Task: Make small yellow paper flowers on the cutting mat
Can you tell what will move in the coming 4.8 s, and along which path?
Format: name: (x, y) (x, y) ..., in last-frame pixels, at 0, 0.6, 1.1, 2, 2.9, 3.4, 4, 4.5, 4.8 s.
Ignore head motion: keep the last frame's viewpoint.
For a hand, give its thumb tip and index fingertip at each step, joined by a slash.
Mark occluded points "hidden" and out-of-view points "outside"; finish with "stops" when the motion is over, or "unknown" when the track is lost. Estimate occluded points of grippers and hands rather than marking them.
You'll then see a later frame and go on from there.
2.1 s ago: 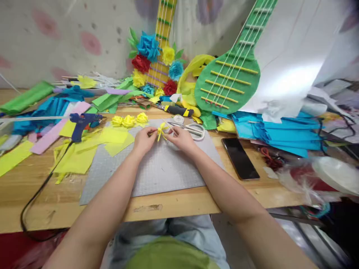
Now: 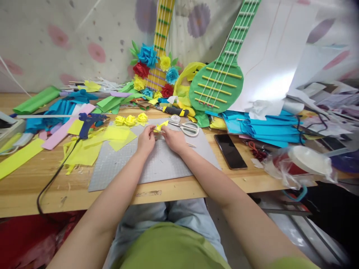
yellow paper flower piece: (162, 127) (164, 127) (164, 127) (162, 128) (161, 129) (159, 131) (161, 132) (161, 133) (161, 136)

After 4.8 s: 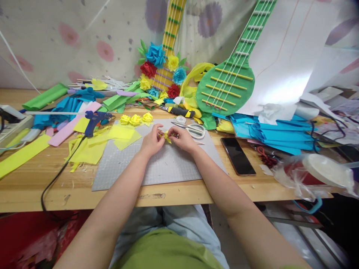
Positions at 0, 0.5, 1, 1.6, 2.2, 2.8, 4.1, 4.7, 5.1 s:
yellow paper flower piece: (167, 137) (166, 134) (166, 134) (162, 132) (168, 124) (164, 123) (165, 126) (169, 128) (169, 128)
thin wooden stick: (183, 138) (183, 137) (182, 140) (186, 144) (185, 141) (172, 141) (174, 151) (178, 153) (176, 154)
left hand: (163, 138)/(163, 127) (163, 135)/(160, 127) (164, 137)/(164, 133) (164, 134)/(163, 137) (163, 131)/(163, 133) (159, 127)/(158, 131) (163, 129)/(162, 131) (167, 130)/(163, 133) (166, 130)/(166, 131)
right hand: (171, 138)/(168, 136) (169, 135)/(170, 136) (166, 135)/(169, 137) (167, 132)/(167, 131) (163, 133)/(164, 132) (165, 133)/(168, 129) (169, 131)/(171, 126) stops

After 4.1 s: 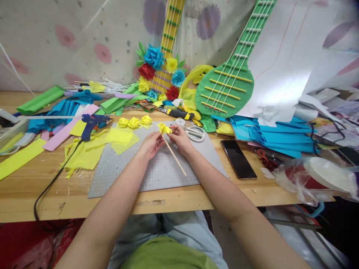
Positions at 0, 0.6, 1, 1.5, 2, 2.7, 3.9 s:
thin wooden stick: (174, 155) (178, 157) (176, 158) (175, 153) (169, 145) (170, 145) (170, 142)
left hand: (162, 133)/(162, 134) (166, 133)/(163, 136) (166, 133)/(165, 134) (161, 130)/(160, 131) (156, 130)/(155, 129) (158, 132)/(156, 131) (155, 135)/(156, 132)
right hand: (168, 135)/(170, 129) (166, 136)/(168, 130) (167, 134)/(169, 131) (163, 138)/(168, 134) (161, 138)/(165, 143) (163, 138)/(165, 145) (166, 137)/(166, 143)

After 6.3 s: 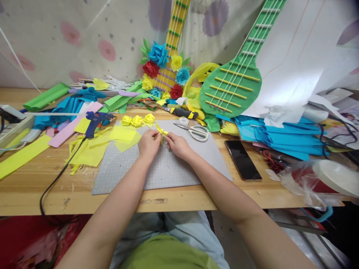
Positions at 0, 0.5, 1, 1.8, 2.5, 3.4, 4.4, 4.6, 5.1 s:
thin wooden stick: hidden (170, 145) (168, 147) (172, 149) (176, 152) (178, 152) (168, 146) (169, 146) (176, 154)

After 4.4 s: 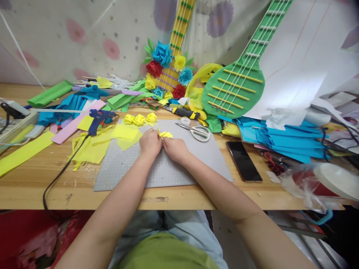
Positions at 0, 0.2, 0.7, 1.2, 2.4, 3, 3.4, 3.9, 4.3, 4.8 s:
thin wooden stick: (170, 145) (170, 145) (177, 153) (176, 155) (181, 134) (182, 134) (182, 136) (177, 140) (183, 142) (185, 142)
left hand: (158, 137)/(159, 138) (159, 136)/(159, 137) (163, 135)/(163, 135) (162, 134)/(163, 134) (163, 134)/(163, 134) (166, 135)/(162, 130) (164, 137)/(164, 136) (165, 136)/(164, 134) (167, 139)/(167, 135) (168, 136)/(167, 134)
right hand: (164, 142)/(165, 144) (163, 140)/(165, 142) (168, 139)/(167, 145) (167, 140)/(171, 147) (170, 137)/(174, 132) (175, 135)/(176, 135) (177, 136)/(176, 136) (167, 139)/(167, 136) (172, 136)/(168, 133) (171, 136)/(167, 131)

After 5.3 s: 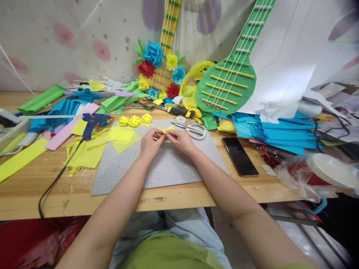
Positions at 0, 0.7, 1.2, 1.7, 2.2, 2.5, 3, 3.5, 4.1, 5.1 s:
yellow paper flower piece: (166, 131) (164, 132) (163, 132) (161, 134) (163, 137) (164, 138) (162, 140) (164, 139) stops
thin wooden stick: (179, 141) (178, 139) (178, 140) (180, 142) (182, 145) (183, 148) (187, 156) (187, 149) (184, 145) (184, 145)
left hand: (165, 136)/(163, 134) (164, 135)/(160, 131) (163, 136)/(161, 129) (162, 138)/(160, 131) (161, 141)/(162, 137) (159, 145)/(162, 140) (158, 145)/(161, 143) (161, 140)/(163, 141) (159, 138)/(161, 140) (159, 136)/(161, 136)
right hand: (167, 135)/(162, 134) (168, 135)/(163, 136) (166, 135)/(163, 134) (167, 138)/(164, 136) (168, 141)/(166, 138) (169, 145)/(167, 142) (171, 149)/(169, 148) (166, 143)/(164, 139) (163, 141)/(160, 137) (167, 138)/(163, 136)

